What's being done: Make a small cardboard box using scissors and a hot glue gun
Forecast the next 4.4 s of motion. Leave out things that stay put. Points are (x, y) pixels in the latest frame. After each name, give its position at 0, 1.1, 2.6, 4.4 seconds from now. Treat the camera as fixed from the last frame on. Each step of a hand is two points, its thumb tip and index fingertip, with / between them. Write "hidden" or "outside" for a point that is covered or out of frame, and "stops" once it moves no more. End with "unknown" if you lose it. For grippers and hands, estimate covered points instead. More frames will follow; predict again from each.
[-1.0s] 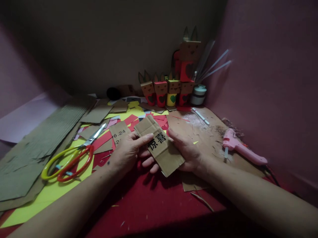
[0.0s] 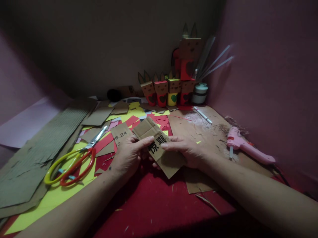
cardboard strip with black Chinese characters: (158, 147) (170, 156) (170, 160) (171, 160)
light blue pencil: (67, 175) (67, 175) hidden (122, 146)
scissors with yellow and red handles: (81, 156) (81, 156) (84, 154) (106, 145)
left hand: (157, 136)/(156, 138) (160, 154)/(155, 157) (81, 167)/(84, 160) (129, 154)/(132, 158)
right hand: (160, 148)/(151, 147) (181, 152)/(177, 139) (185, 166)/(170, 158) (180, 168)/(167, 156)

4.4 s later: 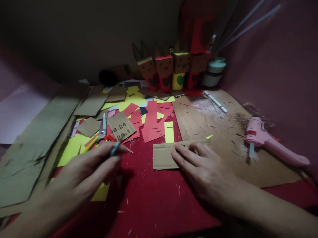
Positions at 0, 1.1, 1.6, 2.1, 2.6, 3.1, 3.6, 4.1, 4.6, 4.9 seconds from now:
light blue pencil: (114, 149) (151, 144) hidden hidden (161, 72) (175, 110) (176, 111) (176, 111) (178, 113) (178, 112)
left hand: (127, 155)/(132, 155) (158, 147)/(160, 145) unknown
right hand: (187, 167)/(172, 152) (182, 164)/(173, 159) (183, 159)/(172, 156) (184, 160)/(172, 154) (182, 160)/(171, 157) stops

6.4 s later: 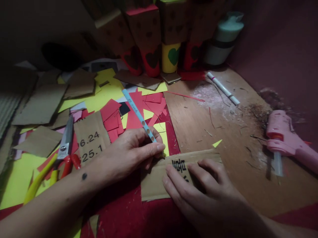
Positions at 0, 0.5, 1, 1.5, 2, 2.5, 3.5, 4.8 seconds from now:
cardboard strip with black Chinese characters: (179, 177) (179, 177) (178, 178) (179, 177) (179, 178) (179, 178) (178, 176) (101, 168)
light blue pencil: (142, 120) (144, 120) (145, 120) (145, 120) (146, 120) (149, 120) (135, 107) (115, 122)
left hand: (167, 143)/(162, 154) (169, 147)/(160, 157) (168, 148)/(161, 158) (169, 147)/(161, 156) (168, 146)/(161, 157) (168, 146)/(160, 157) (161, 131)/(148, 141) (71, 179)/(73, 165)
right hand: (185, 200)/(165, 180) (181, 196)/(164, 178) (184, 198)/(165, 179) (183, 198)/(165, 179) (183, 199)/(165, 178) (183, 198)/(165, 179) (187, 193)/(170, 172) (210, 160)/(202, 135)

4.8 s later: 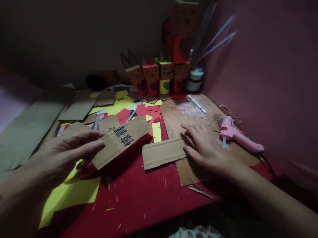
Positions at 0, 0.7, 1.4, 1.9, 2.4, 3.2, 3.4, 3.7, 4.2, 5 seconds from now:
cardboard strip with black Chinese characters: (121, 140) (117, 135) (135, 150) stops
plain cardboard strip: (166, 152) (167, 153) (160, 164) (156, 167) (156, 170) (159, 169) stops
light blue pencil: (131, 116) (129, 119) (127, 122) (145, 127) (157, 143) (161, 144) stops
left hand: (106, 142)/(105, 138) (104, 137)/(101, 133) (124, 128)/(122, 130) (140, 134)/(137, 140) (159, 148)/(163, 152) (159, 150)/(164, 152) (160, 149)/(168, 153) (162, 151)/(169, 150) (162, 151)/(168, 150) (161, 150)/(162, 160)
right hand: (186, 143)/(181, 128) (187, 144)/(183, 129) (177, 144)/(173, 131) (174, 143)/(174, 139) (173, 145)/(171, 140) (172, 147)/(163, 142) (171, 147)/(164, 132) stops

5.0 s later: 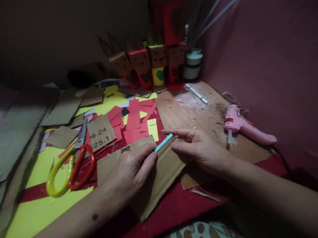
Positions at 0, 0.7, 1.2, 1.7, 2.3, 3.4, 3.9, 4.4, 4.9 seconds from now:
plain cardboard strip: (158, 176) (158, 176) (160, 171) (163, 160) (163, 156) stops
light blue pencil: (157, 149) (158, 149) (130, 134) (129, 157) stops
left hand: (157, 153)/(160, 162) (157, 152)/(157, 164) (130, 141)/(131, 153) (130, 160)/(129, 174) (131, 163)/(130, 174) stops
right hand: (168, 148)/(158, 132) (169, 149)/(158, 133) (172, 142)/(165, 128) (179, 133)/(175, 126) stops

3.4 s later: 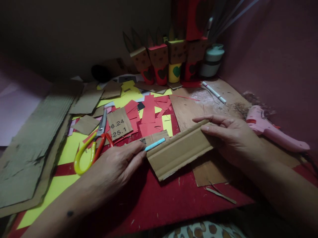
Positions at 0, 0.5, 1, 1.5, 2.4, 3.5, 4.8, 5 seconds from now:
plain cardboard strip: (179, 150) (180, 150) (180, 150) (180, 150) (179, 151) (170, 173) stops
light blue pencil: (148, 149) (147, 149) (148, 149) (147, 149) (147, 148) (170, 141) (170, 145) (170, 145)
left hand: (147, 153)/(149, 165) (147, 151)/(148, 163) (147, 151)/(149, 161) (148, 152)/(148, 163) (147, 152)/(151, 154) (171, 144)/(169, 152) (170, 146)/(168, 157) (170, 147)/(168, 158)
right hand: (199, 127)/(194, 120) (198, 126)/(195, 120) (199, 127)/(195, 120) (198, 127)/(195, 120) (198, 129)/(192, 119) (185, 145)/(177, 128) stops

